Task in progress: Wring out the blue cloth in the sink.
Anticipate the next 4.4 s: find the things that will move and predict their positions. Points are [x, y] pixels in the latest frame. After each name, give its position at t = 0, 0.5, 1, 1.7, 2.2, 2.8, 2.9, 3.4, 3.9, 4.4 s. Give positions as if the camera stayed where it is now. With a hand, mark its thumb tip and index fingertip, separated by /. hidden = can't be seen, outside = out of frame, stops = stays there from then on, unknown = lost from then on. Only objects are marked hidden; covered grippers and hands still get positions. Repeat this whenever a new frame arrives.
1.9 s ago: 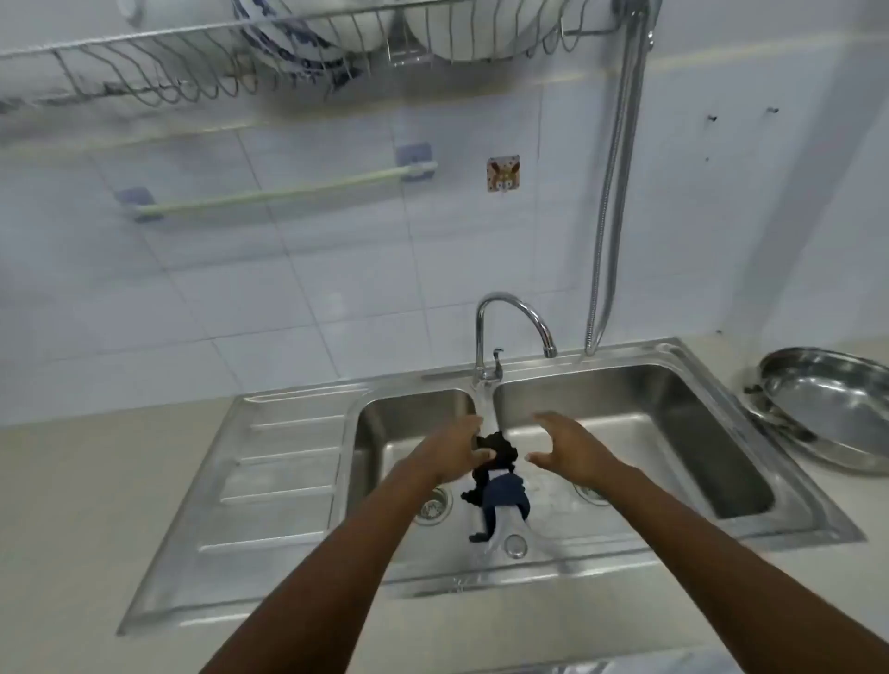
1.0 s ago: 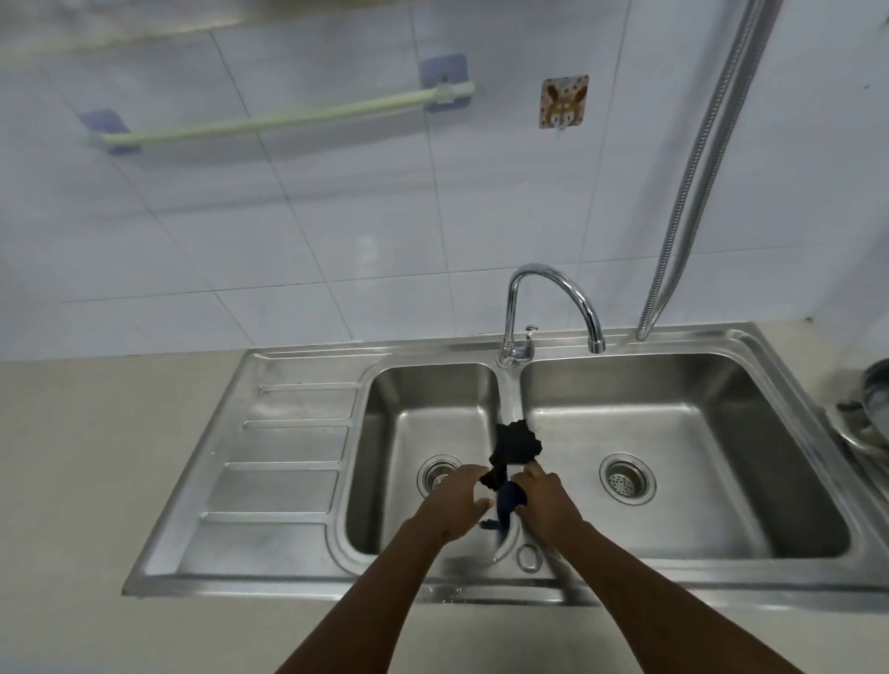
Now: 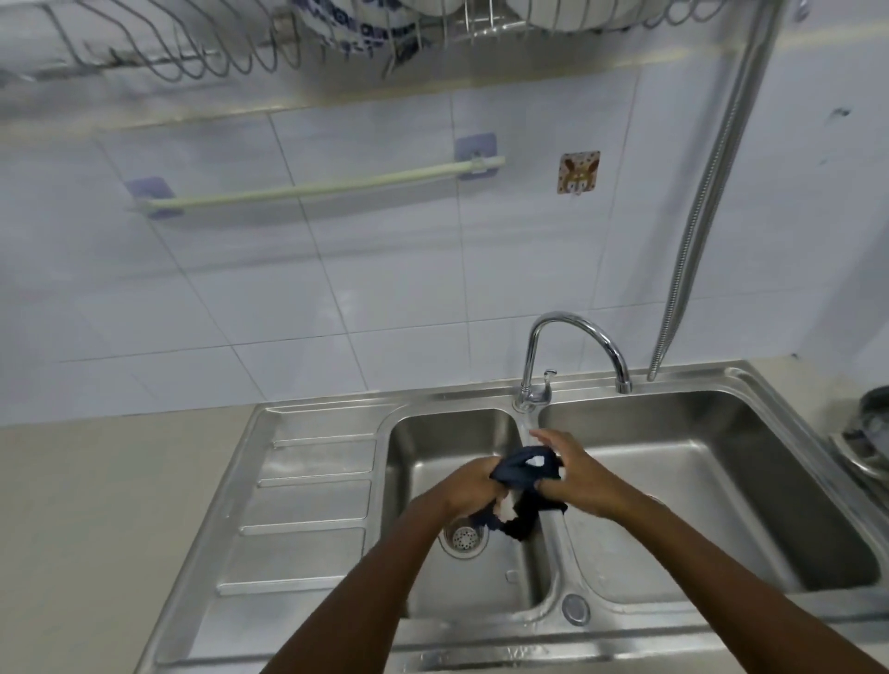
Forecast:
blue cloth: [522, 470] [499, 458] [496, 445] [482, 435] [485, 432] [478, 425] [474, 424] [470, 430] stops
left hand: [505, 491]/[514, 491] [499, 462]/[491, 474] [478, 444]/[468, 441] [478, 427]/[474, 441] [469, 432]/[467, 432] [466, 433]/[463, 440] [463, 436]/[467, 439] [456, 434]/[455, 435] stops
right hand: [536, 486]/[530, 434] [520, 469]/[518, 463] [508, 462]/[503, 459] [507, 440]/[502, 436] [488, 444]/[502, 453] [512, 430]/[493, 427] [510, 428]/[490, 428] [448, 437]/[475, 448] [470, 464]/[484, 455] [460, 464]/[488, 453]

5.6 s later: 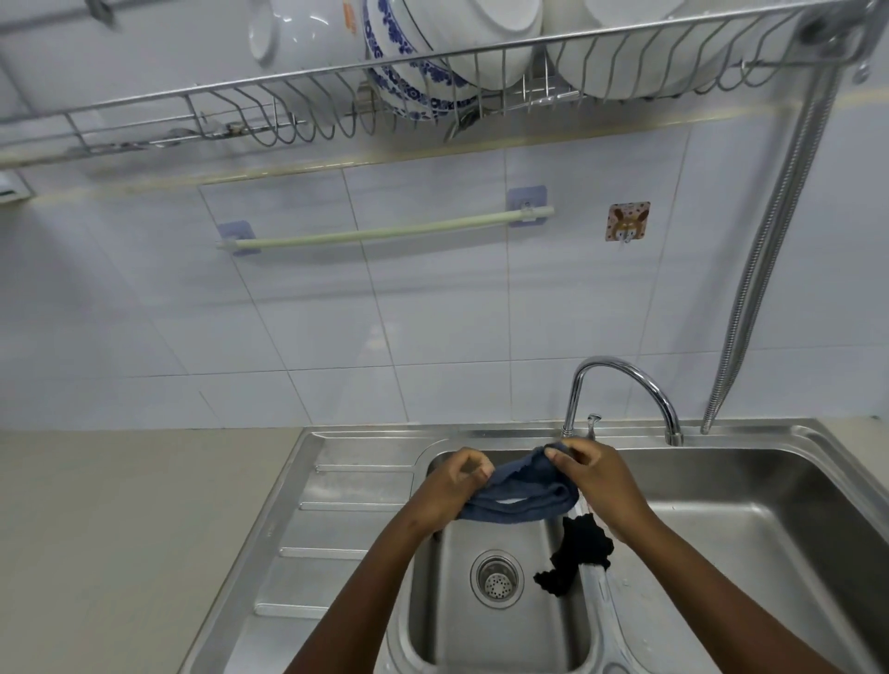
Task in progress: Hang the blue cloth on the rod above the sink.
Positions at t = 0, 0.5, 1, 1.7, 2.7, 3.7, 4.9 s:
blue cloth: [520, 491] [535, 484] [556, 484] [534, 461] [470, 444] [387, 278] [335, 274]
left hand: [493, 467]/[493, 474] [477, 456]/[476, 470] [482, 450]/[480, 463] [430, 414]/[435, 428] [351, 399]/[364, 406] [311, 224]/[272, 202] [257, 259]/[246, 236]
right hand: [549, 452]/[544, 456] [555, 460]/[555, 458] [567, 432]/[563, 433] [617, 405]/[611, 415] [552, 378]/[549, 391] [423, 212]/[439, 213] [388, 262]/[382, 243]

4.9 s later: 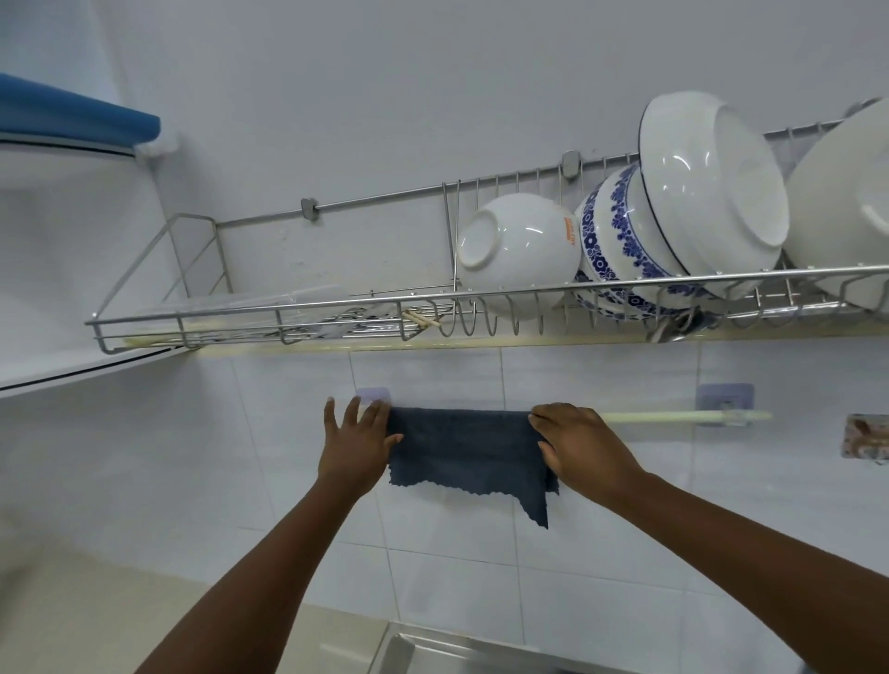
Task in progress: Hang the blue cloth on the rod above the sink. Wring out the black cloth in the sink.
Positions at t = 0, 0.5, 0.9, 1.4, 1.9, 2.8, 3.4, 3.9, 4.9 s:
blue cloth: [468, 450] [489, 450] [465, 443] stops
left hand: [395, 434]/[385, 405] [451, 438]/[436, 404] [634, 538]/[609, 484] outside outside outside outside outside outside
right hand: [547, 457]/[540, 432] [578, 448]/[569, 411] [715, 536]/[718, 481] outside outside outside outside outside outside

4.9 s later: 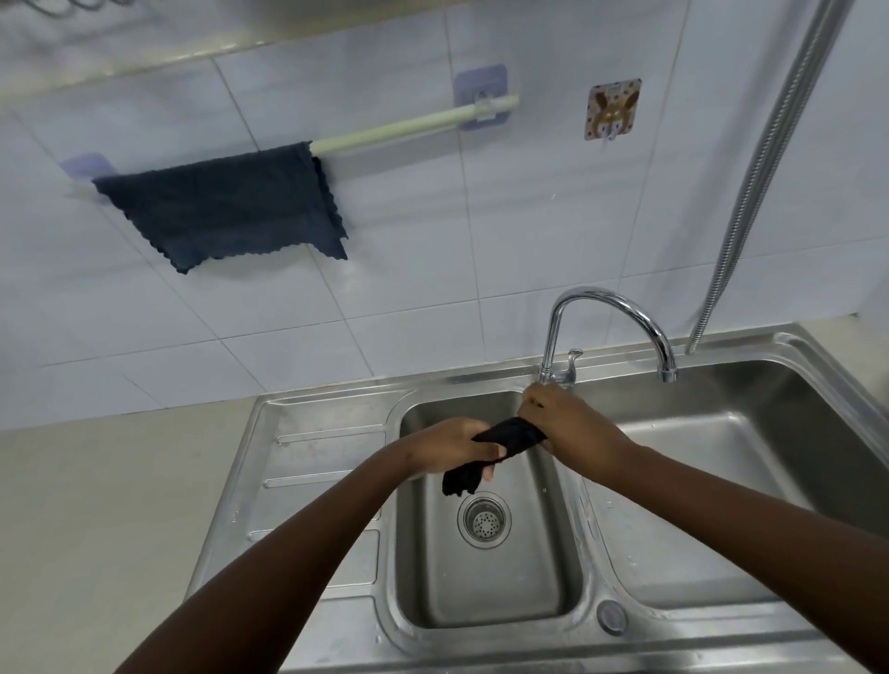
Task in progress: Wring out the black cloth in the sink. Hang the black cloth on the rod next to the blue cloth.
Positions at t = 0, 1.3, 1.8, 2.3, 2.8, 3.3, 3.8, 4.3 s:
black cloth: [503, 441] [515, 418] [514, 426] [509, 420] [510, 428] [518, 456] [534, 456] [554, 432]
left hand: [505, 450]/[498, 460] [510, 422]/[504, 439] [509, 435]/[494, 436] [492, 423]/[487, 415] [495, 431]/[479, 426] [459, 435]/[478, 430] [486, 440]/[477, 460] [470, 374]/[460, 388]
right hand: [545, 437]/[525, 424] [549, 430]/[535, 403] [523, 427]/[533, 421] [512, 449]/[520, 449] [503, 430]/[507, 445] [557, 401]/[547, 413] [552, 383]/[540, 395] [591, 347]/[574, 349]

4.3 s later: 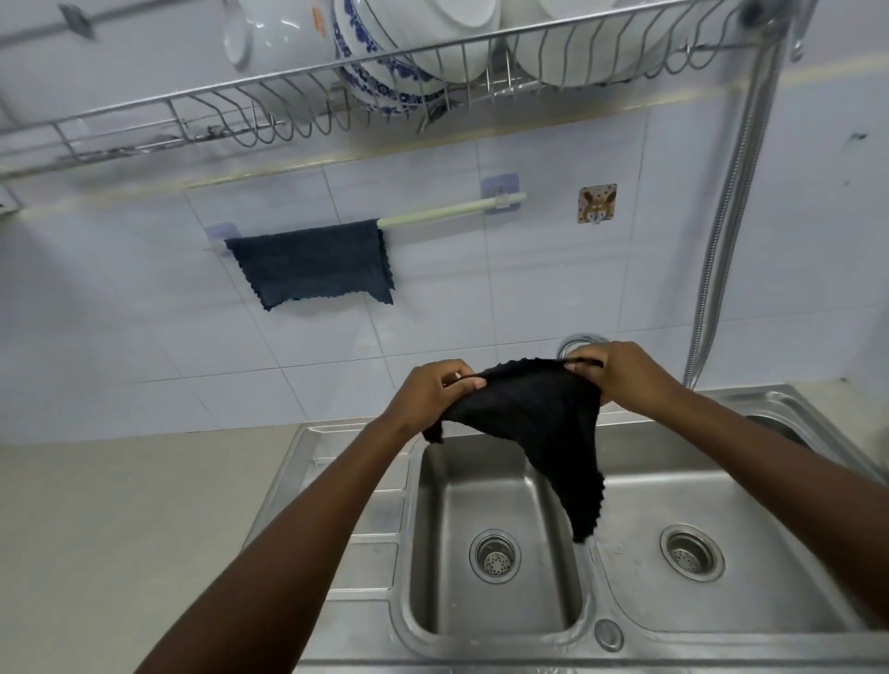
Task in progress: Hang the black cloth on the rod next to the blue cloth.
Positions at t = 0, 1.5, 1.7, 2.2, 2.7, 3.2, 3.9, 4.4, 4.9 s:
black cloth: [542, 420] [505, 360] [506, 376] [465, 371] [421, 241] [425, 256] [419, 250] [420, 247] [421, 241]
left hand: [482, 381]/[474, 392] [402, 314]/[411, 313] [395, 310]/[406, 308] [363, 310]/[362, 329] [322, 181]/[330, 172] [354, 217]/[363, 223] [323, 214]/[325, 221] [337, 220]/[336, 218] [343, 220]/[348, 217]
right hand: [574, 365]/[562, 367] [604, 300]/[587, 302] [597, 299]/[581, 301] [550, 283]/[548, 297] [487, 143]/[479, 142] [473, 215]/[468, 206] [466, 207]/[469, 195] [478, 219]/[488, 203] [491, 216]/[479, 185]

